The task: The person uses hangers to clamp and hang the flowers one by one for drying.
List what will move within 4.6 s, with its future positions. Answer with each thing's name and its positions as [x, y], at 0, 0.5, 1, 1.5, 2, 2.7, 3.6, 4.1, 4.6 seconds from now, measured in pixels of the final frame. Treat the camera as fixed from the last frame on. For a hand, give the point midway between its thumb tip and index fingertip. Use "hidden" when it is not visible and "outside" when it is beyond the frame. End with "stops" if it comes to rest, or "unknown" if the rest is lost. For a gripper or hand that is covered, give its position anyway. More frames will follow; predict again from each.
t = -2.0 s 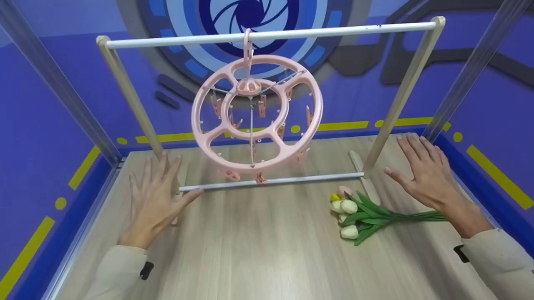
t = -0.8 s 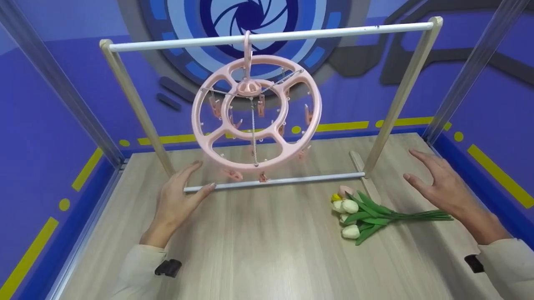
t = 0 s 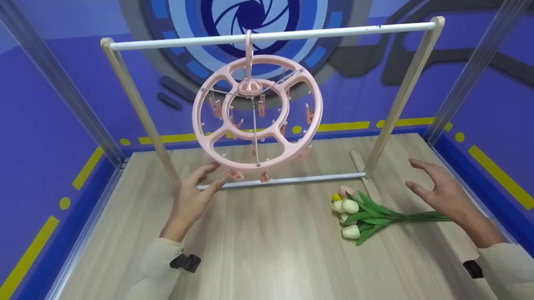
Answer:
white tulip: [389, 216] [389, 216] [389, 216] [389, 216] [389, 216] [389, 215] [384, 194] [376, 188] [369, 187]
left hand: [227, 176] [233, 177] [236, 181] [232, 179] [230, 180] [224, 179] [226, 179] [230, 181] [237, 182]
right hand: [409, 175] [409, 179] [406, 183] [399, 200] [398, 216] [401, 221] [398, 201] [392, 195] [385, 192]

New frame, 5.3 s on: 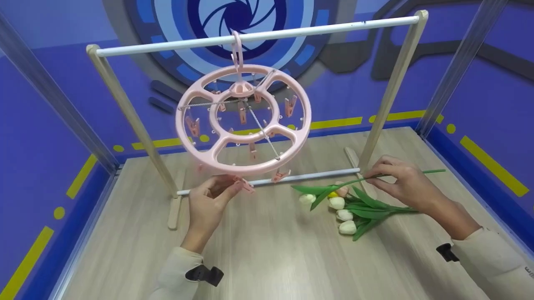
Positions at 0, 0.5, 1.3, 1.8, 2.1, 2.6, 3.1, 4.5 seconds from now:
white tulip: [351, 182] [342, 183] [324, 186] [313, 188] [307, 191] [296, 191] [291, 192] [291, 194]
left hand: [243, 185] [249, 185] [261, 185] [267, 184] [272, 184] [279, 183] [283, 183] [272, 185]
right hand: [369, 185] [359, 185] [341, 187] [329, 189] [321, 191] [310, 191] [304, 193] [304, 194]

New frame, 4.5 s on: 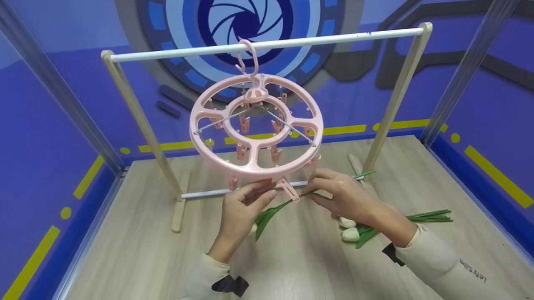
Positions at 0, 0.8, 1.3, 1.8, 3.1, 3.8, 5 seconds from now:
white tulip: [295, 199] [302, 195] [303, 194] [306, 194] [301, 178] [303, 174] [304, 172]
left hand: [277, 190] [238, 190] [243, 183] [250, 186] [260, 192] stops
right hand: [308, 200] [317, 195] [319, 195] [323, 194] [358, 185] [378, 184] [393, 208]

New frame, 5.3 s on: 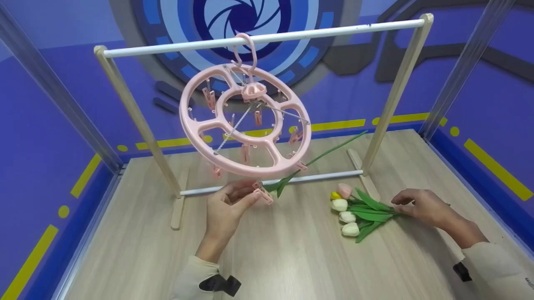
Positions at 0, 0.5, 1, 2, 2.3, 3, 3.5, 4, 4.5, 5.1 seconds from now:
pink tulip: [384, 207] [384, 207] [384, 203] [373, 186] [364, 191] [335, 202] [319, 201] [303, 200] [294, 200] [288, 198]
left hand: [261, 192] [261, 192] [262, 191] [262, 190] [262, 191] [267, 191] [269, 190] [272, 190] stops
right hand: [395, 209] [398, 215] [400, 209] [389, 191] [379, 195] [350, 202] [332, 202] [317, 200] [304, 201] [296, 200]

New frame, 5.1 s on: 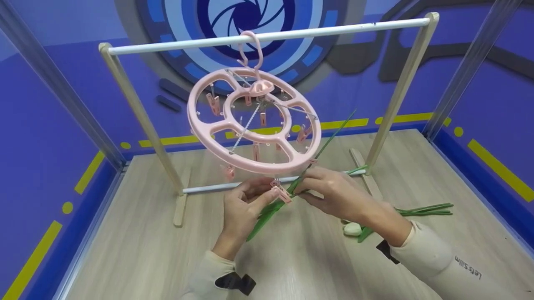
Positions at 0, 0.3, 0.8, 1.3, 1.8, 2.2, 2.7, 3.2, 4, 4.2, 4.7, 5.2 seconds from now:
white tulip: [313, 161] [313, 161] [312, 159] [310, 156] [311, 156] [311, 154] [311, 153] [310, 147] [302, 139] [302, 142] [301, 148] [300, 154]
pink tulip: [291, 197] [291, 197] [292, 196] [296, 193] [298, 192] [297, 192] [298, 191] [299, 184] [298, 172] [295, 173] stops
left hand: [277, 189] [278, 188] [269, 182] [238, 179] [240, 173] [246, 173] [246, 175] [252, 176] [256, 181] stops
right hand: [299, 199] [299, 198] [300, 198] [307, 196] [308, 195] [309, 195] [310, 195] [314, 190] [321, 194] [331, 192] [357, 190] [372, 193]

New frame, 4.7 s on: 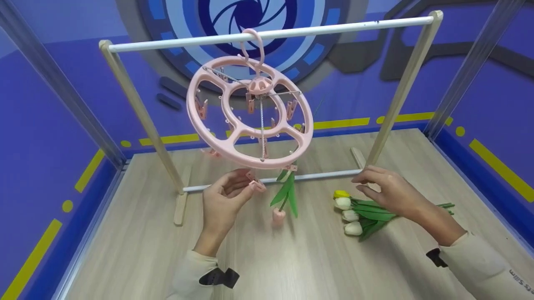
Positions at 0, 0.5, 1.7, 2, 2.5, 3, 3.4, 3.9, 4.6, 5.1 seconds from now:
pink tulip: [292, 173] [294, 172] [296, 171] [297, 171] [297, 172] [297, 171] [298, 170] [301, 170] [304, 169] [305, 169]
white tulip: [388, 218] [388, 218] [388, 218] [394, 215] [394, 216] [395, 211] [393, 205] [376, 208] [328, 204] [308, 200]
left hand: [255, 181] [256, 182] [256, 182] [256, 182] [255, 182] [257, 182] [259, 182] [263, 182] [268, 183] [272, 182]
right hand: [358, 190] [373, 193] [401, 210] [406, 216] [408, 214] [404, 207] [387, 203] [367, 203] [335, 199] [321, 194]

